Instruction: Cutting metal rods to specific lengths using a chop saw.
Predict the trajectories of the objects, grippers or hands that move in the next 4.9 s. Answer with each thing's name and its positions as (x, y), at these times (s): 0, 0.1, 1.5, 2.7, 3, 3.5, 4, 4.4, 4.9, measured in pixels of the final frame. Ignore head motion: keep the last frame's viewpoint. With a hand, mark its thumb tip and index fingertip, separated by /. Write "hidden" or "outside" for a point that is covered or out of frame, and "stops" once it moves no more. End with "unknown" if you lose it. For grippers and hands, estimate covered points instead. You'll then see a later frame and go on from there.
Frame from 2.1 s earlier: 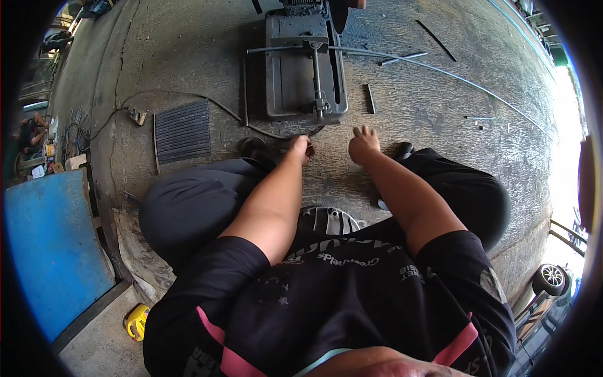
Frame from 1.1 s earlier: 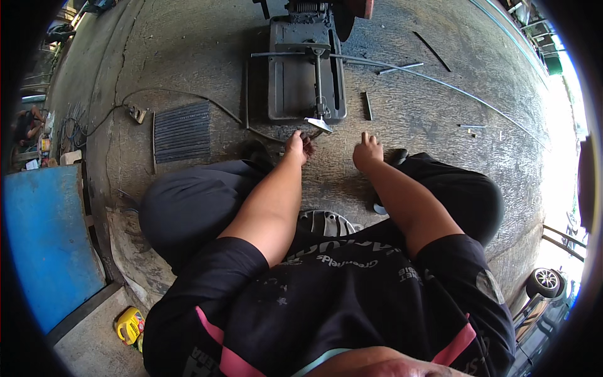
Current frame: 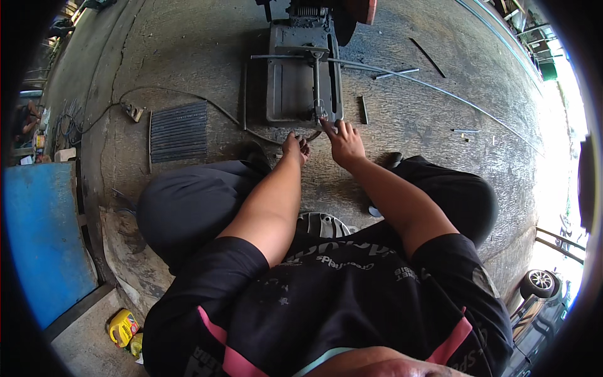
red chop saw head with handle and blade guard: (344, 9) (344, 9) (344, 9) outside outside outside (343, 9) (344, 14) (345, 25)
left hand: (291, 132)/(299, 136) (288, 131)/(297, 136) (294, 124)/(311, 119) outside outside outside (332, 9)/(310, 4) (335, 18)/(296, 7) (332, 22)/(299, 7)
right hand: (337, 140)/(329, 122) (349, 161)/(341, 150) (324, 126)/(330, 127) outside outside outside (357, 25)/(371, 13) (355, 33)/(371, 21) (353, 37)/(369, 25)

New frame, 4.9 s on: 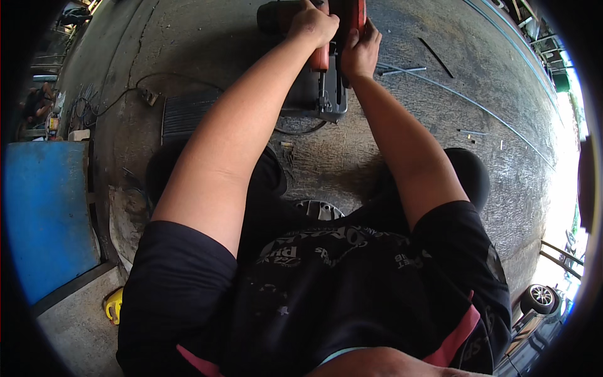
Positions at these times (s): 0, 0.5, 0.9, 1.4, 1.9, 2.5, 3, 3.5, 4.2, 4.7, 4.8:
left hand: (333, 17)/(304, 3) (333, 27)/(308, 17) (330, 28)/(310, 18) (332, 29)/(313, 22) (332, 30)/(312, 23) (332, 31)/(311, 23) (330, 33)/(311, 24) stops
right hand: (353, 31)/(368, 20) (350, 40)/(366, 28) (351, 41)/(367, 31) (350, 43)/(366, 31) stops

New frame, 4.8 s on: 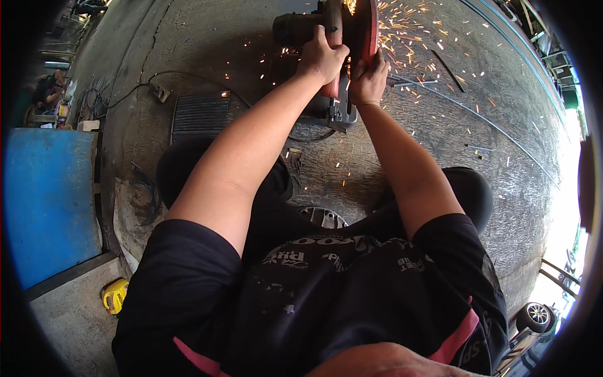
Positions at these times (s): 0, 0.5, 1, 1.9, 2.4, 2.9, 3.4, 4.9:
red chop saw head with handle and blade guard: (350, 33) (349, 33) (350, 33) (349, 36) (348, 41) (347, 43) (349, 35) outside
left hand: (346, 48)/(326, 36) (344, 48)/(326, 37) (346, 50)/(327, 39) (346, 52)/(326, 40) (343, 61)/(324, 48) (343, 64)/(325, 51) (346, 54)/(317, 39) outside
right hand: (361, 61)/(379, 49) (361, 62)/(380, 50) (361, 63)/(379, 50) (360, 66)/(379, 54) (357, 75)/(377, 63) (356, 78)/(377, 66) (360, 66)/(379, 55) outside

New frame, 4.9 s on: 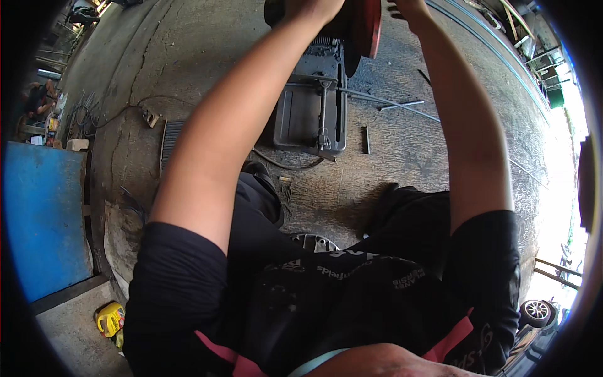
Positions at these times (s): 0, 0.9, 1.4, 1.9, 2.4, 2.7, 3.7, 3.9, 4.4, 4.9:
red chop saw head with handle and blade guard: (344, 19) (346, 42) stops
left hand: outside (317, 172)/(320, 168) (315, 199)/(316, 190) (315, 207)/(307, 205) (317, 178)/(319, 156) (317, 200)/(312, 196) (297, 169)/(293, 169) (282, 134)/(277, 138) (279, 90)/(280, 100) (265, 85)/(270, 92)
right hand: outside (326, 164)/(321, 162) (348, 173)/(347, 173) (354, 177)/(355, 177) (354, 180)/(354, 180) (352, 179)/(354, 179) (305, 166)/(302, 166) (294, 117)/(289, 118) (298, 91)/(295, 92) (293, 87)/(288, 91)

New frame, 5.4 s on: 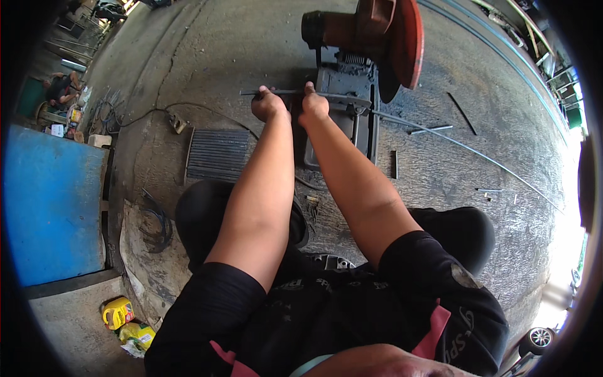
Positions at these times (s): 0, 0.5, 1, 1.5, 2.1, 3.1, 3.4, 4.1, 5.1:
red chop saw head with handle and blade guard: (382, 33) (382, 33) (382, 33) (382, 33) (382, 33) (381, 62) stops
short gray metal rod length: (303, 92) (339, 76) (429, 31) (463, 80) (446, 110) (394, 158) (390, 156) (390, 158) (385, 152)
left hand: (263, 87)/(270, 89) (311, 66)/(317, 66) (428, 33)/(423, 31) (461, 55)/(472, 59) outside (369, 35)/(363, 34) stops
right hand: (310, 80)/(305, 97) (375, 62)/(353, 66) (449, 72)/(449, 70) (449, 86)/(436, 80) (444, 100)/(431, 106) (387, 142)/(380, 158) (382, 142)/(374, 157) (382, 142)/(371, 161) (380, 140)/(373, 147)

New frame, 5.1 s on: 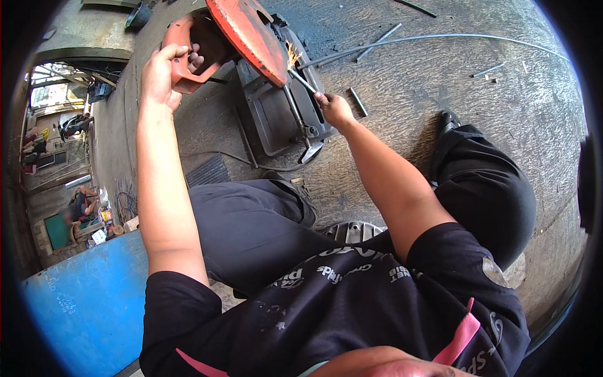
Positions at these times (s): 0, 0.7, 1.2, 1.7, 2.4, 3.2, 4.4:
short gray metal rod length: (322, 104) (320, 112) (318, 111) (318, 112) (316, 115) (318, 113) (333, 59)
right hand: (316, 93)/(320, 101) (315, 97)/(319, 117) (311, 98)/(313, 117) (310, 97)/(314, 115) (310, 98)/(314, 118) (312, 99)/(315, 120) (327, 59)/(333, 59)

